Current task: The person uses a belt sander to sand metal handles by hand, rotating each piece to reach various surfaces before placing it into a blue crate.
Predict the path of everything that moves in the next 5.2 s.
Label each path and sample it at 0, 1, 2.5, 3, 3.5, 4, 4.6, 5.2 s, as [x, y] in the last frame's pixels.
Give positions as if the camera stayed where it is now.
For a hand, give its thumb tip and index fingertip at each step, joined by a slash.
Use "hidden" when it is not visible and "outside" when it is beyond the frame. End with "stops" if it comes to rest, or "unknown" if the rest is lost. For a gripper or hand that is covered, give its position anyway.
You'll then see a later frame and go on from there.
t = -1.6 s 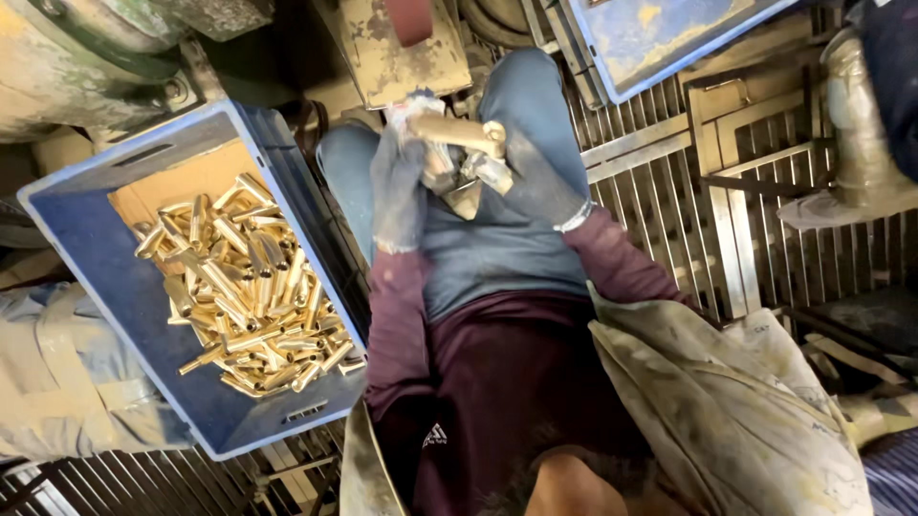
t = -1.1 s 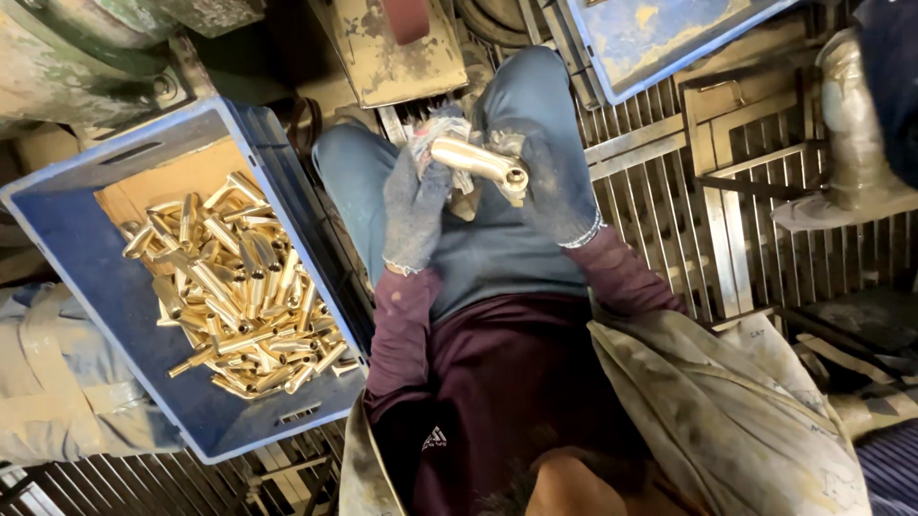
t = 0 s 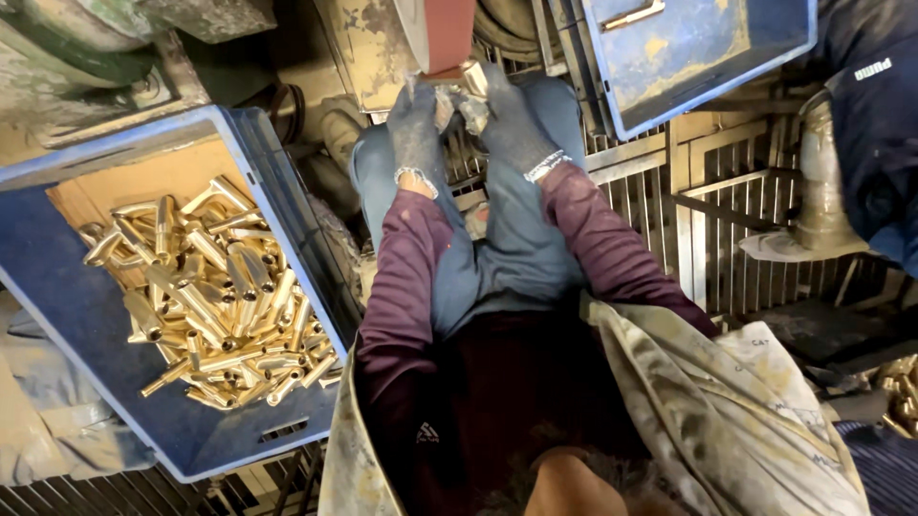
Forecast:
brass lever handle: [456, 75] [466, 71] [464, 75] [471, 197] [494, 229] [483, 220] [362, 208] [209, 336]
crumpled white and red rag: [440, 107] [449, 101] [444, 98] [443, 167] [469, 197] [452, 190] [396, 211] hidden
dirty gray-beige rag: [473, 112] [476, 107] [467, 104] [481, 237] [501, 259] [497, 257] [437, 269] [439, 260]
left hand: [424, 86]/[431, 76] [434, 78]/[440, 68] [431, 76]/[441, 73] [444, 187]/[449, 161] [477, 222]/[472, 182] [460, 220]/[455, 179] [408, 224]/[406, 206] [245, 327]/[246, 332]
right hand: [463, 104]/[465, 77] [469, 95]/[469, 75] [456, 84]/[460, 76] [488, 214]/[475, 201] [490, 252]/[489, 222] [485, 252]/[495, 227] [434, 278]/[419, 255] [438, 263]/[425, 249]

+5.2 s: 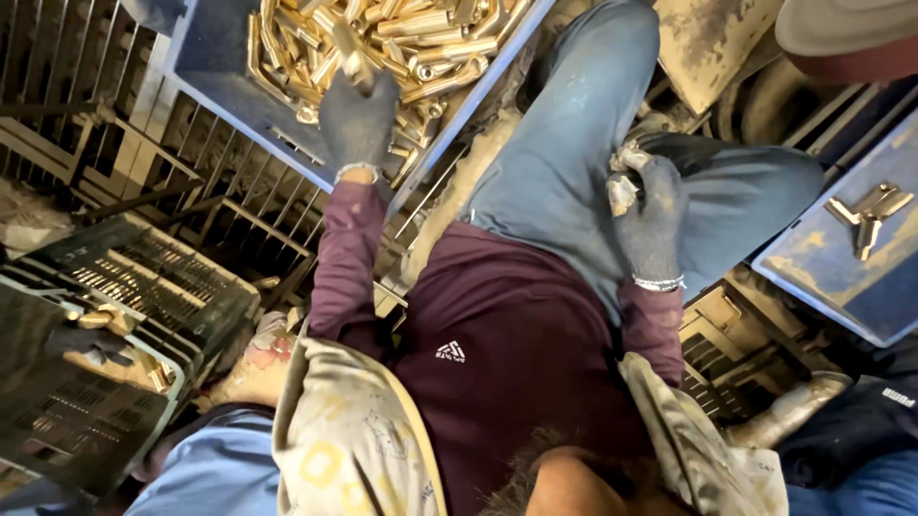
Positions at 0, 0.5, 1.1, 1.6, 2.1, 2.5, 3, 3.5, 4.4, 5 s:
brass lever handle: [889, 205] [889, 205] hidden hidden hidden outside [785, 241] [702, 216] [758, 94] [800, 59]
crumpled white and red rag: hidden hidden [687, 144] [682, 148] [696, 154] [707, 168] [681, 164] [617, 149] [672, 80] [707, 61]
dirty gray-beige rag: [624, 178] [620, 181] [732, 204] [857, 261] [828, 255] [800, 248] [754, 238] [713, 208] [722, 122] [735, 101]
left hand: [389, 78]/[377, 86] [417, 164]/[393, 168] [679, 167]/[702, 134] [693, 153]/[689, 142] [710, 159]/[701, 151] [723, 168]/[716, 163] [676, 191]/[682, 162] [626, 158]/[617, 139] [697, 52]/[683, 61] [734, 24]/[718, 45]
right hand: [617, 180]/[625, 158] [614, 183]/[623, 162] [721, 206]/[743, 192] [860, 264]/[869, 256] [877, 202]/[873, 210] outside [761, 230]/[776, 192] [718, 199]/[707, 162] [710, 120]/[731, 102] [769, 75]/[744, 82]

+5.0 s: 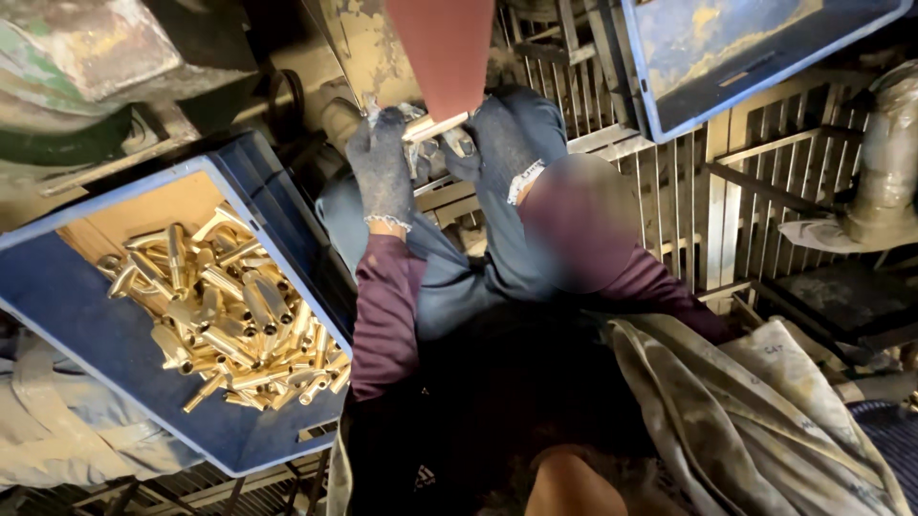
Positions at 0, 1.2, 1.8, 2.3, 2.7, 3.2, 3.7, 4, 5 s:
brass lever handle: [436, 128] [490, 278] [502, 220] [477, 277] [474, 255] [432, 126] [421, 106] [432, 105] [462, 166]
crumpled white and red rag: [407, 140] [442, 282] [441, 257] [419, 271] [422, 274] [387, 145] [377, 128] [379, 122] [433, 157]
dirty gray-beige rag: [459, 142] [525, 253] [508, 264] [501, 282] [496, 250] [451, 139] [439, 127] [450, 134] [465, 206]
left hand: [389, 109]/[405, 115] [447, 289]/[446, 267] [425, 257]/[430, 235] [428, 290]/[425, 249] [451, 299]/[424, 259] [416, 156]/[381, 131] [396, 134]/[381, 114] [388, 123]/[385, 115] [403, 129]/[433, 128]
right hand: [460, 98]/[448, 124] [514, 260]/[493, 229] [498, 265]/[498, 226] [484, 283]/[482, 247] [486, 247]/[483, 221] [445, 131]/[439, 97] [440, 120]/[440, 94] [448, 127]/[445, 99] [450, 204]/[450, 220]

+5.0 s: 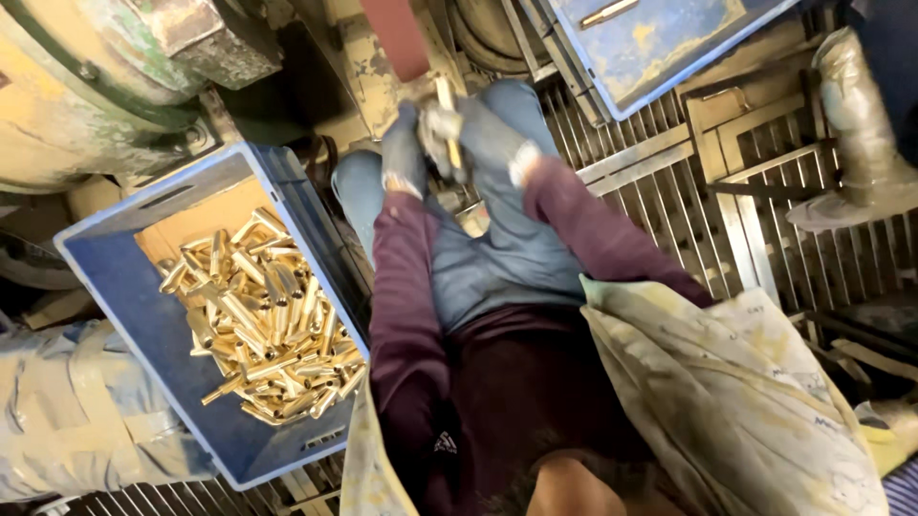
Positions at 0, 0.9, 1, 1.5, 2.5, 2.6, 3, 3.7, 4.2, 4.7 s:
brass lever handle: [448, 115] [472, 149] [448, 102] [443, 84] [452, 83] [451, 84] [456, 87] [457, 86] [464, 88] [465, 115]
crumpled white and red rag: [427, 126] [440, 140] [430, 122] [434, 116] [440, 112] [438, 111] [441, 114] [442, 112] [446, 113] [435, 131]
dirty gray-beige rag: [446, 126] [504, 177] [484, 128] [466, 110] [465, 110] [461, 111] [466, 115] [460, 109] [467, 113] [464, 140]
left hand: [401, 98]/[428, 104] [441, 149]/[445, 127] [425, 113]/[433, 100] [420, 103]/[425, 92] [425, 97]/[429, 89] [423, 96]/[428, 92] [424, 96]/[426, 88] [428, 95]/[436, 94] [431, 95]/[438, 93] [419, 121]/[432, 121]
right hand: [432, 121]/[435, 144] [489, 162]/[492, 129] [474, 128]/[477, 105] [457, 102]/[458, 83] [456, 98]/[450, 78] [453, 97]/[448, 85] [454, 101]/[448, 77] [455, 95]/[445, 90] [463, 102]/[455, 90] [459, 134]/[461, 125]

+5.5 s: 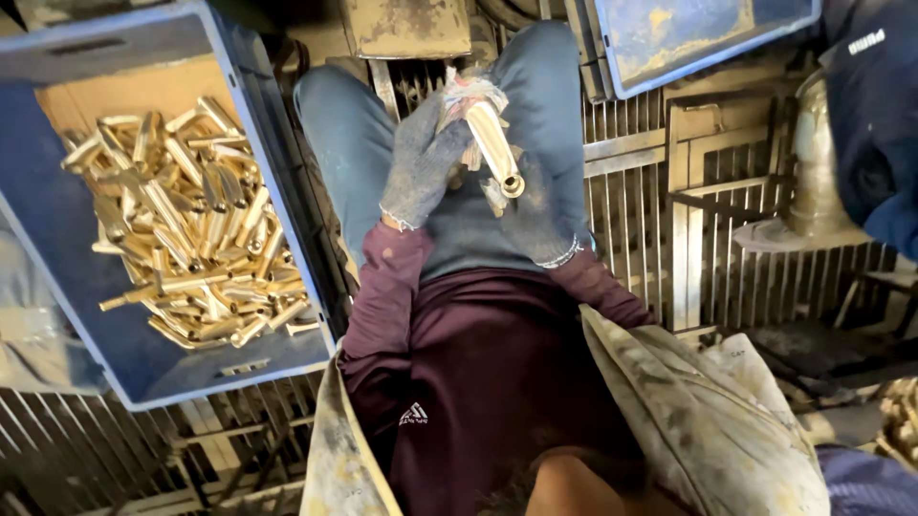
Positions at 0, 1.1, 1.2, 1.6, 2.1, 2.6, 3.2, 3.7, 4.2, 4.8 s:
brass lever handle: [493, 146] [431, 136] [423, 141] [427, 161] [425, 157] [405, 147] [246, 192] [306, 272] hidden hidden
crumpled white and red rag: [468, 97] [395, 153] [393, 162] [398, 186] [403, 181] [381, 169] [318, 249] [286, 289] [389, 126] [477, 135]
dirty gray-beige rag: [496, 195] [468, 180] [463, 184] [461, 149] [464, 152] [452, 150] [448, 202] [450, 188] [461, 150] [745, 38]
left hand: [471, 121]/[473, 84] [427, 179]/[390, 128] [436, 197]/[386, 136] [456, 221]/[389, 143] [464, 216]/[401, 141] [449, 200]/[392, 138] [273, 204]/[242, 202] [306, 295]/[289, 281] [391, 134]/[391, 116] [476, 157]/[481, 118]
right hand: [492, 187]/[504, 152] [456, 170]/[458, 138] [452, 173]/[453, 141] [458, 180]/[454, 146] [449, 187]/[448, 149] [459, 188]/[445, 153] [445, 211]/[432, 189] [451, 196]/[437, 178] [469, 157]/[465, 132] [747, 27]/[755, 15]

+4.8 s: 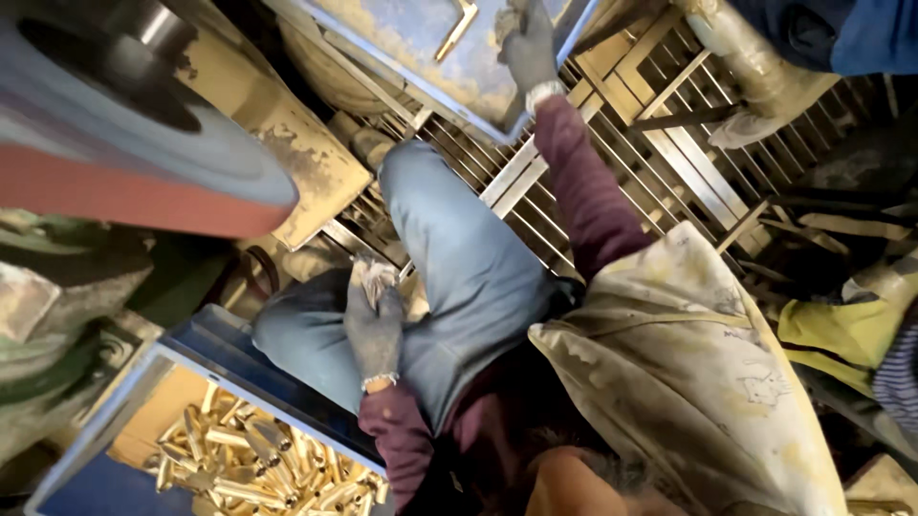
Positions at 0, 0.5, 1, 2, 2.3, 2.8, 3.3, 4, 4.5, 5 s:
brass lever handle: hidden hidden [522, 54] [399, 477] [351, 436] [285, 316] [243, 253] [260, 236] [311, 406] [333, 409]
crumpled white and red rag: [374, 275] [372, 278] [380, 280] [327, 350] [330, 332] [307, 279] [304, 259] [289, 236] [330, 327] [353, 326]
dirty gray-beige rag: [509, 24] [499, 40] [488, 56] [391, 307] [384, 289] [324, 221] [338, 235] [318, 215] [386, 270] [399, 326]
left hand: [387, 290]/[367, 260] [384, 285]/[376, 267] [381, 283]/[372, 262] [332, 349]/[329, 328] [331, 343]/[334, 318] [276, 274]/[299, 265] [265, 244]/[291, 244] [248, 222]/[275, 217] [302, 331]/[330, 307] [360, 337]/[348, 319]

